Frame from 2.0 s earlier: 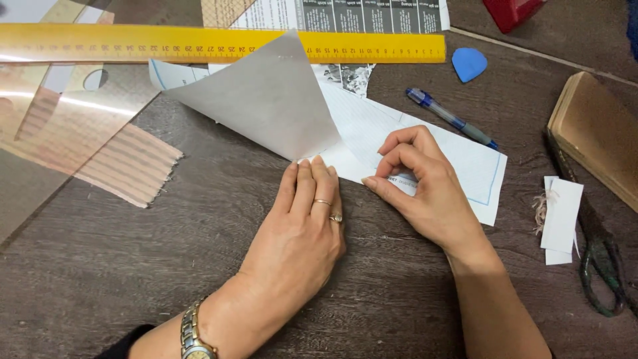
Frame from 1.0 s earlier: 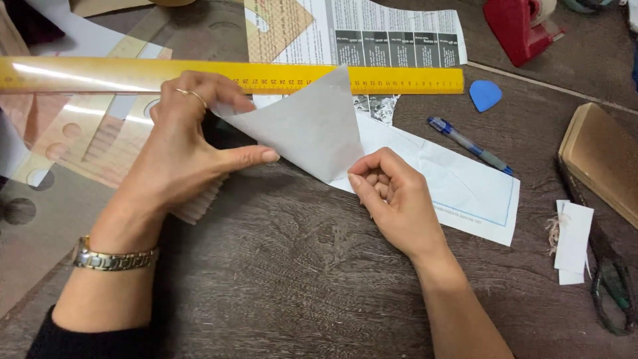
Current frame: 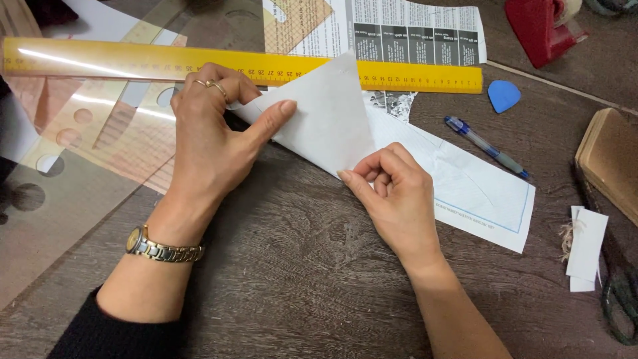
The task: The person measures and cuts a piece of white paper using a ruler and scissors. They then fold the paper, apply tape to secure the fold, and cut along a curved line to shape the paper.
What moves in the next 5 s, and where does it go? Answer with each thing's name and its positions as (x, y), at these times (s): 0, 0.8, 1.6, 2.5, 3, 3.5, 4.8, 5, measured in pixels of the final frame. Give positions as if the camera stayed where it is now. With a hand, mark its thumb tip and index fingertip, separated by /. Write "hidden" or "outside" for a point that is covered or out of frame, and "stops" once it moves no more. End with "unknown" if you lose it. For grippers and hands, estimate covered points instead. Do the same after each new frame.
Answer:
white paper pattern piece: (374, 142) (370, 138) (377, 136) (395, 148) (393, 158) (393, 149) (410, 162) (409, 163)
left hand: (291, 105)/(258, 110) (278, 106)/(255, 94) (312, 120)/(278, 69) (342, 214)/(365, 183) (351, 229)/(380, 192) (354, 236)/(385, 189) (355, 250)/(373, 196) (352, 247)/(368, 193)
right hand: (343, 172)/(357, 181) (335, 173)/(357, 180) (331, 170)/(359, 182) (370, 211)/(367, 171) (397, 252)/(407, 203) (396, 232)/(414, 199) (397, 233)/(381, 193) (406, 235)/(383, 197)

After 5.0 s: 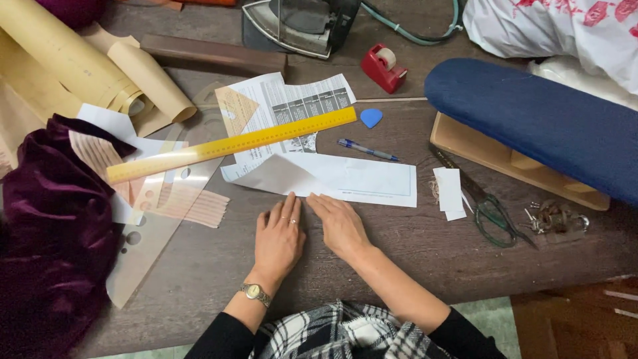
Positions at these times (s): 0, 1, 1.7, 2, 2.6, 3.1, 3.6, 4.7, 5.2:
white paper pattern piece: (317, 177) (300, 178) (312, 177) (306, 181) (310, 165) (356, 159) (298, 205) (294, 187) (296, 180)
left hand: (298, 232)/(298, 200) (241, 188)/(234, 175) (265, 200)/(264, 189) (278, 204)/(276, 193) (317, 222)/(312, 208) (287, 211)/(291, 191) (255, 185)/(251, 181) (281, 223)/(277, 205) (297, 225)/(299, 204)
right hand: (327, 218)/(308, 200) (340, 193)/(338, 191) (368, 185)/(365, 182) (365, 187)/(362, 186) (367, 181)/(364, 181) (432, 165)/(401, 160) (386, 217)/(384, 208) (367, 222)/(364, 221) (382, 223)/(376, 232)

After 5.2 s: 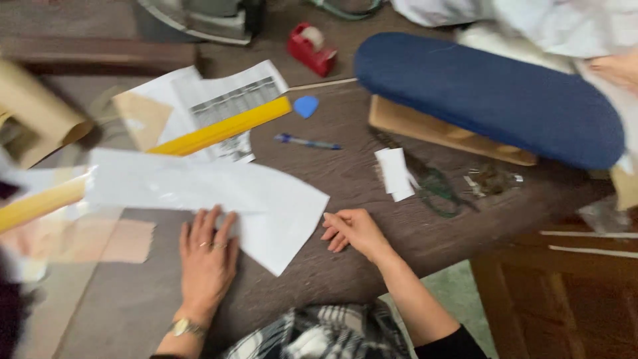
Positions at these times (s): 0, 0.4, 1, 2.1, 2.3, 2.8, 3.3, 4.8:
white paper pattern piece: (224, 189) (216, 187) (217, 192) (223, 188) (224, 188) (222, 191) (219, 191) (215, 206)
green-handled scissors: (424, 177) (427, 178) (430, 178) (386, 241) (389, 239) (389, 241) (390, 232) (397, 218)
left hand: (235, 238)/(232, 216) (238, 236)/(234, 213) (236, 238)/(233, 212) (249, 237)/(250, 206) (253, 236)/(250, 206) (252, 242)/(247, 211) (251, 236)/(247, 207) (269, 241)/(260, 213)
right hand: (327, 218)/(323, 227) (446, 199)/(445, 176) (446, 202)/(450, 173) (391, 249)/(403, 256) (391, 248)/(413, 248) (391, 248)/(402, 258) (399, 231)/(401, 252) (411, 207)/(410, 242)

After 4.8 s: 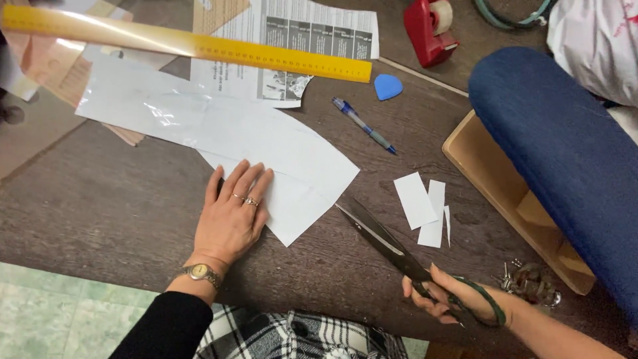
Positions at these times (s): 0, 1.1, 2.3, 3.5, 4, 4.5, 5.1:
green-handled scissors: (414, 269) (398, 260) stops
right hand: (432, 264)/(405, 296) (401, 268)/(393, 279) (395, 276)/(392, 287) (397, 274)/(397, 287) (393, 273)/(399, 288) (391, 273)/(404, 286) (392, 270)/(410, 284)

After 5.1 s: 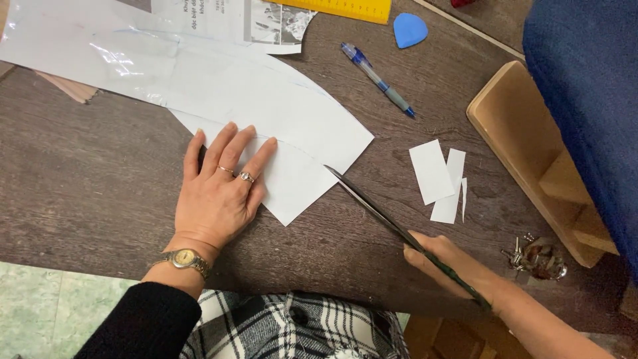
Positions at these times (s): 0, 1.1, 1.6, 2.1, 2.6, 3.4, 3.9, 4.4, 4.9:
white paper pattern piece: (217, 95) (212, 93) (213, 94) (209, 90) (208, 89) (206, 87) (206, 85) (205, 86) (208, 90)
green-handled scissors: (406, 237) (402, 226) (395, 219) (393, 212) (388, 206) (383, 193) (388, 191) (383, 185) (443, 211)
left hand: (259, 177)/(274, 142) (259, 178)/(273, 141) (257, 177)/(272, 141) (260, 173)/(261, 139) (259, 172)/(261, 142) (260, 173)/(254, 145) stops
right hand: (403, 249)/(421, 263) (401, 241)/(418, 250) (394, 230)/(411, 245) (395, 227)/(409, 238) (390, 220)/(408, 232) (389, 208)/(405, 219) (392, 206)/(408, 215) (386, 202)/(405, 208) (427, 226)/(438, 214)

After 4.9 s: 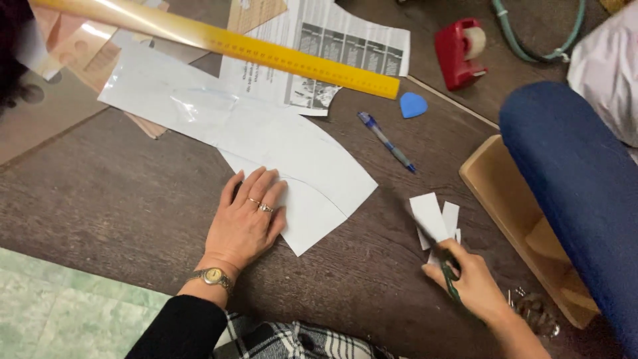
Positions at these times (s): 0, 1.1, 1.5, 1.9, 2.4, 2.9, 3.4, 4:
white paper pattern piece: (254, 138) (273, 163) (272, 164) (268, 172) (269, 185) (289, 177) (315, 225) (317, 222)
green-handled scissors: (439, 254) (475, 264) stops
left hand: (282, 207)/(283, 183) (239, 195)/(270, 138) (264, 190)/(275, 126) (252, 157)/(248, 133) (267, 169)/(275, 132) (275, 165)/(267, 158) (320, 220)/(319, 201) (327, 214)/(330, 190)
right hand: (425, 270)/(435, 259) (420, 255)/(431, 239) (364, 244)/(370, 226) (365, 243)/(365, 229) (367, 242)/(364, 233) (382, 231)/(382, 220) (353, 212)/(347, 193) (347, 217)/(339, 206)

